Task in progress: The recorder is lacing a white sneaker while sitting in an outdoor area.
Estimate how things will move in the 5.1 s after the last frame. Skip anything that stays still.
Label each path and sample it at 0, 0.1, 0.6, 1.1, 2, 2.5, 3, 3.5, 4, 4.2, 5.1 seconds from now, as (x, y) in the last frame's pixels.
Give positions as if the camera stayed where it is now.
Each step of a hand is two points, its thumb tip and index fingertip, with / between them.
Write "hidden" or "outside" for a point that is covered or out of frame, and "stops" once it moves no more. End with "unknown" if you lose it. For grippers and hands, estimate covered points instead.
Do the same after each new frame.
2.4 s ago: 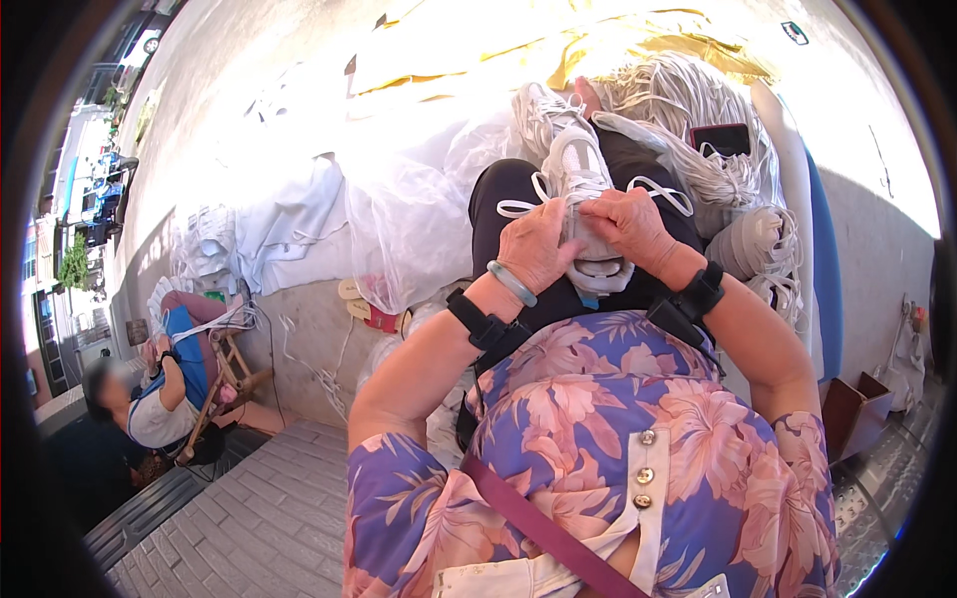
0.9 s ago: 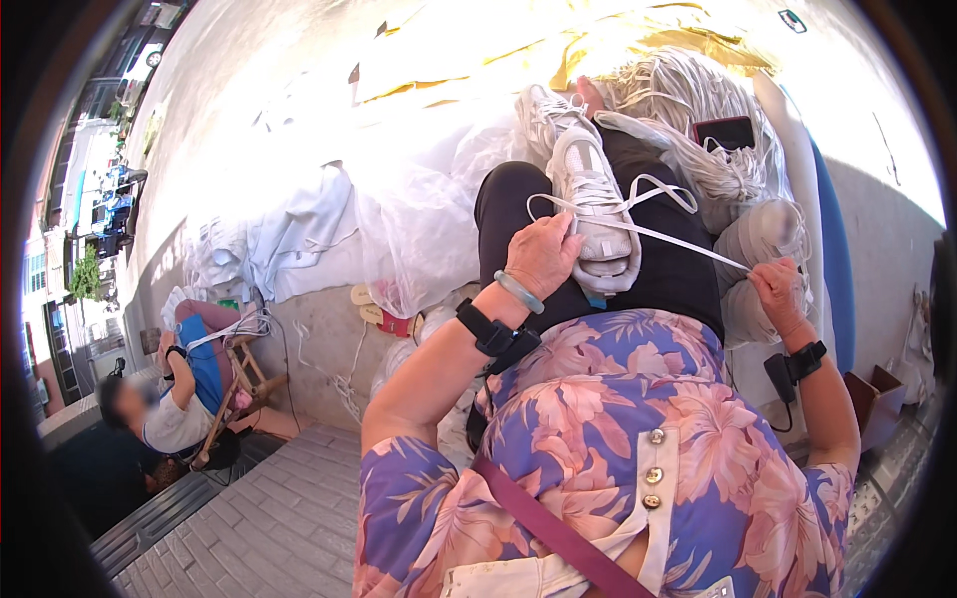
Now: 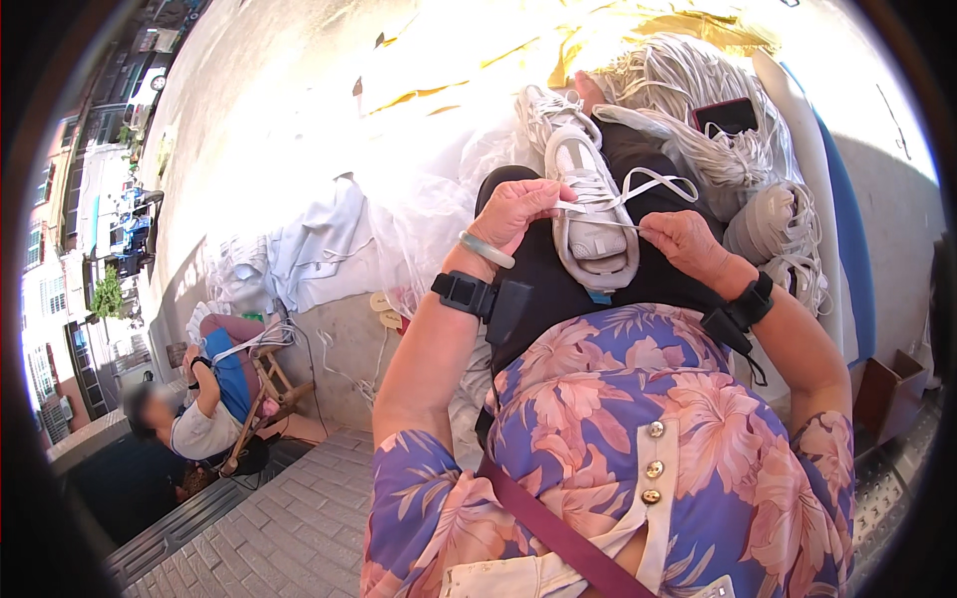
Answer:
white shoelace: (601, 200) (601, 200) (605, 206) (616, 205) (618, 208) (577, 208) (587, 203) (590, 206) stops
left hand: (556, 189)/(569, 199) (559, 187)/(570, 198) (570, 227)/(559, 209) (604, 212)/(603, 208) (604, 217)/(601, 201) (399, 312)/(393, 311) (541, 231)/(538, 222) (547, 235)/(545, 237) (516, 242)/(510, 253) (512, 254)/(507, 249) (487, 249)/(499, 276)
right hand: (646, 238)/(647, 233) (663, 238)/(665, 237) (723, 275)/(726, 263) (612, 238)/(621, 213) (628, 231)/(621, 200) (627, 232)/(623, 199) (624, 198)/(626, 190) (623, 194)/(621, 206) (695, 236)/(693, 219) (730, 236)/(728, 227) (662, 243)/(662, 254)

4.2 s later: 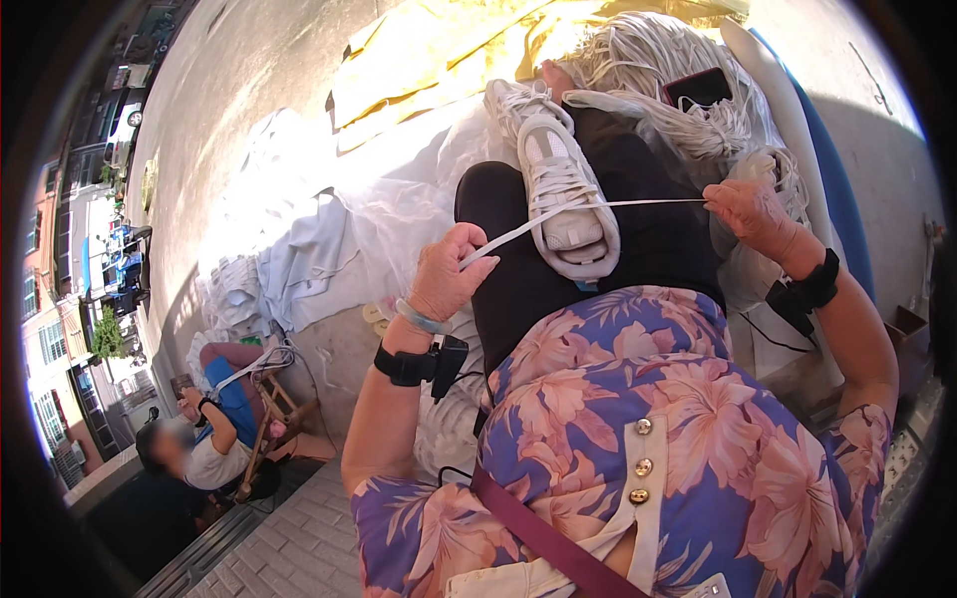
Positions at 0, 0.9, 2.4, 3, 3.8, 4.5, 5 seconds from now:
white shoelace: (567, 200) (563, 200) (553, 193) (558, 189) (556, 185) (550, 181) (548, 176)
left hand: (488, 254)/(483, 249) (464, 252)/(479, 278) (511, 227)/(508, 229) (527, 211)/(527, 209) (538, 210)/(521, 216) (551, 227)/(543, 220) (547, 206)/(545, 198)
right hand: (712, 210)/(709, 200) (642, 225)/(644, 236) (586, 197)/(594, 191) (600, 217)/(623, 214) (605, 211)/(627, 214) (558, 220)/(565, 213) (559, 206)/(558, 202)

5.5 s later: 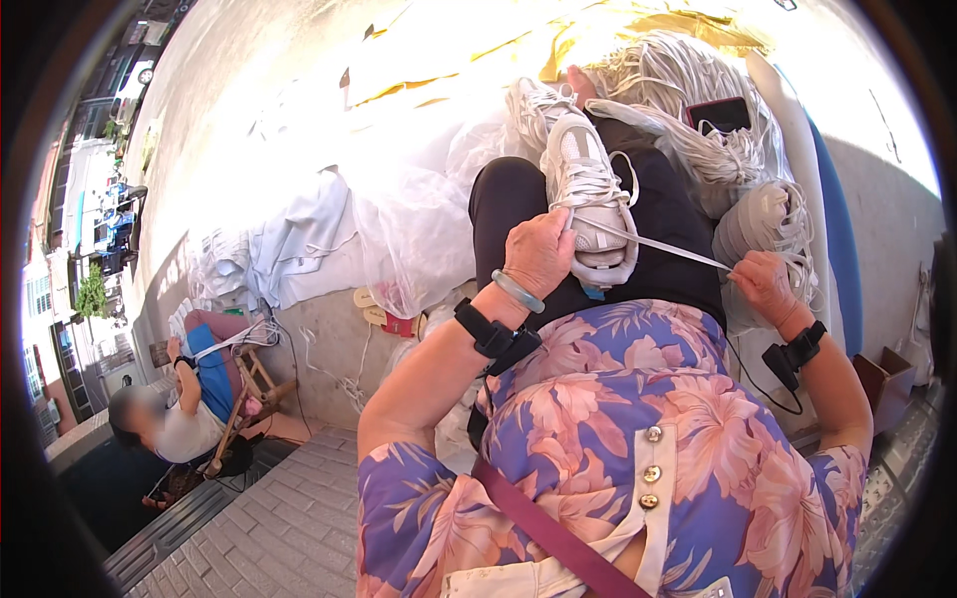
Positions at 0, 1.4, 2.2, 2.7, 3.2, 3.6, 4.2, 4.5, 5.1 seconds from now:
white shoelace: (598, 202) (599, 188) (604, 191) (576, 199) (579, 194) stops
left hand: (571, 232)/(567, 217) (589, 207)/(577, 205) (598, 219)/(596, 209) (462, 266)/(458, 267) (537, 214)/(524, 213) (541, 198)/(532, 202) (548, 206)/(533, 215) (543, 202)/(531, 215) (540, 195)/(524, 204)
right hand: (730, 278)/(739, 278) (608, 225)/(621, 208) (616, 227)/(615, 210) (618, 211)/(623, 194) (617, 210)/(615, 212) (625, 188)/(617, 187) (610, 201)/(615, 207) (612, 199)/(614, 209) (625, 200)/(628, 199)

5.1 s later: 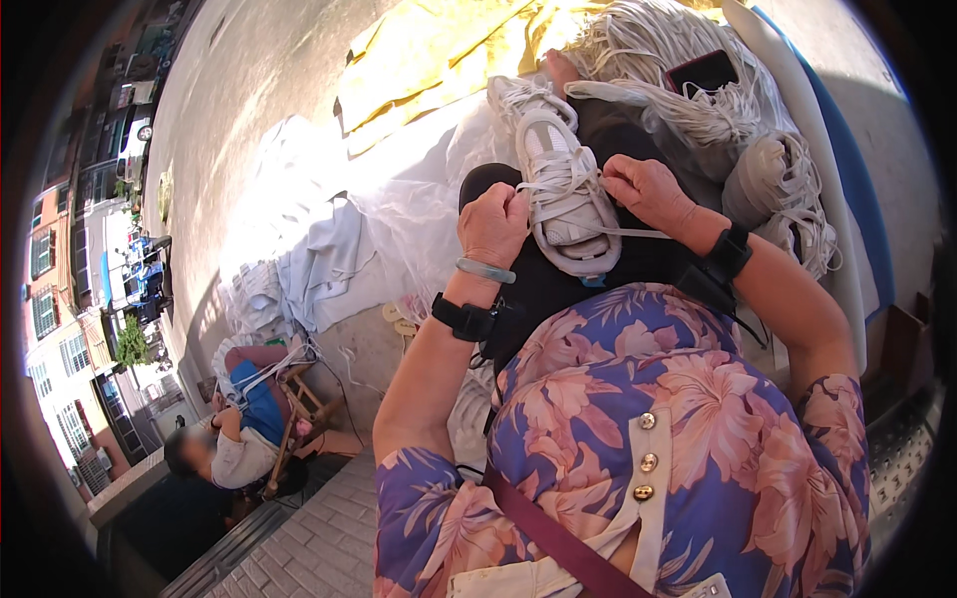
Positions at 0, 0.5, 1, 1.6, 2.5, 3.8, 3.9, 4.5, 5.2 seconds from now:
left hand: (523, 195)/(511, 206) (546, 226)/(527, 236) (538, 239)/(527, 246) (474, 253)/(469, 253) (445, 266)/(440, 268) (466, 247)/(466, 262) (471, 243)/(471, 261) (506, 202)/(498, 193) (564, 194)/(555, 193)
right hand: (609, 184)/(614, 181) (604, 218)/(608, 191) (599, 163)/(605, 166) (619, 196)/(622, 195) (690, 203)/(690, 199) (651, 198)/(657, 216) (649, 198)/(654, 217) (598, 186)/(597, 167) (589, 196)/(592, 188)

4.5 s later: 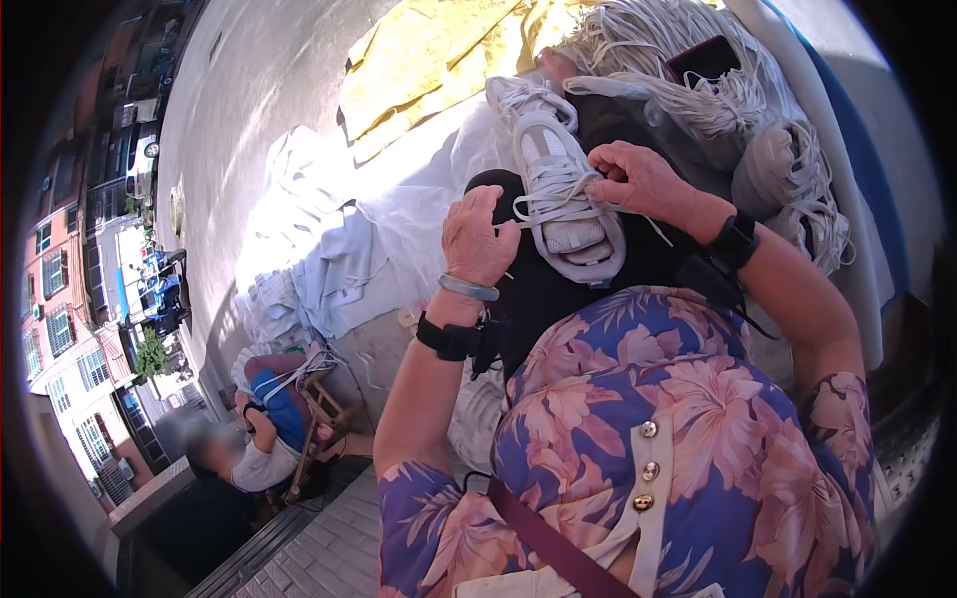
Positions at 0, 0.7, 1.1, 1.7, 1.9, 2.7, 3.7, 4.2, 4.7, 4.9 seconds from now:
left hand: (506, 210)/(498, 200) (566, 198)/(557, 197) (523, 212)/(524, 214) (517, 237)/(514, 233) (520, 239)/(517, 235) (548, 196)/(543, 194) (531, 206)/(528, 208) (542, 204)/(535, 206) (542, 232)/(536, 219) (531, 225)/(528, 219)
right hand: (600, 188)/(598, 168) (591, 200)/(593, 191) (607, 199)/(619, 199) (619, 197)/(629, 203) (620, 198)/(631, 203) (608, 198)/(626, 207) (602, 199)/(611, 204) (625, 181)/(613, 180) (651, 210)/(651, 195) (640, 215)/(635, 201)

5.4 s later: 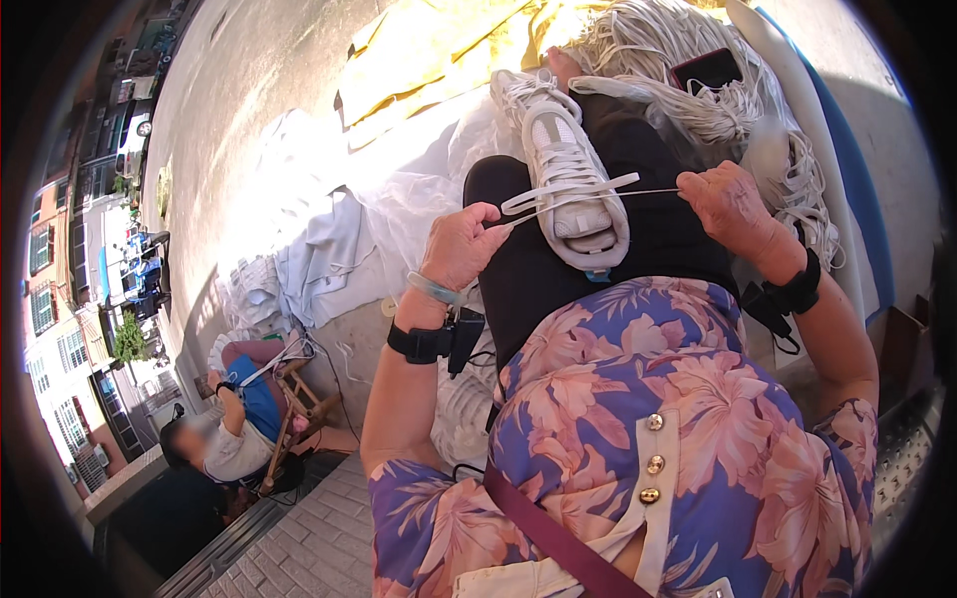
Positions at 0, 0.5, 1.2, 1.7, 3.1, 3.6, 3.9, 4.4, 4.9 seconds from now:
white shoelace: (571, 187) (575, 187) (573, 182) (577, 179) (569, 178) (562, 178) (560, 177) stops
left hand: (502, 229)/(496, 226) (439, 271)/(436, 271) (517, 228)/(517, 242) (583, 224)/(583, 238) (477, 184)/(480, 198) (537, 197)/(530, 196) stops
right hand: (693, 195)/(693, 194) (734, 201)/(737, 203) (665, 193)/(673, 218) (623, 186)/(626, 194) (606, 191)/(617, 190) (580, 220)/(580, 227) (577, 218)/(574, 226) (574, 215)/(572, 216) (566, 215)/(563, 214)

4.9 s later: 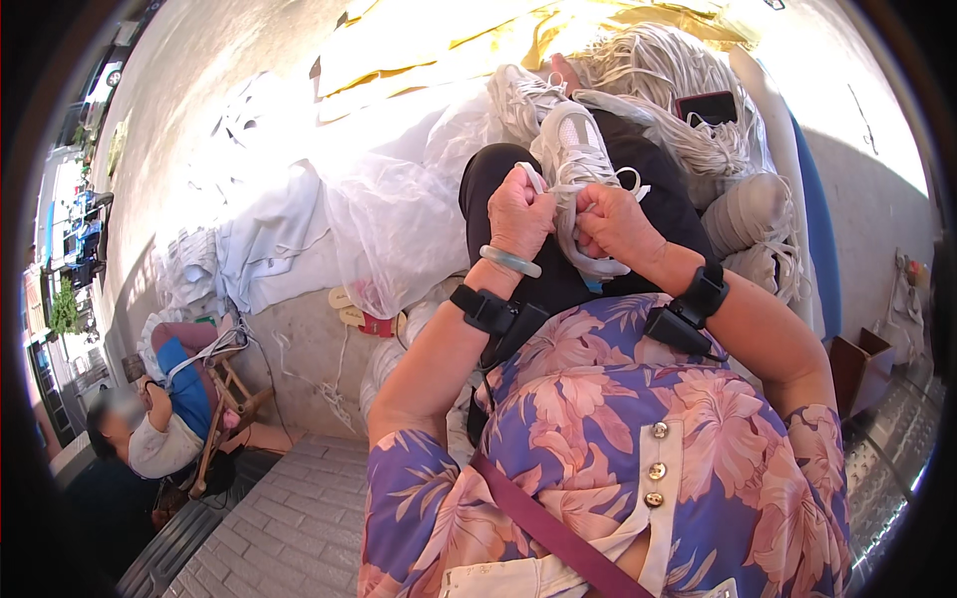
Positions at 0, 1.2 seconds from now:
left hand: (549, 196)/(544, 190) (551, 216)/(550, 195)
right hand: (580, 220)/(577, 219) (555, 225)/(558, 221)

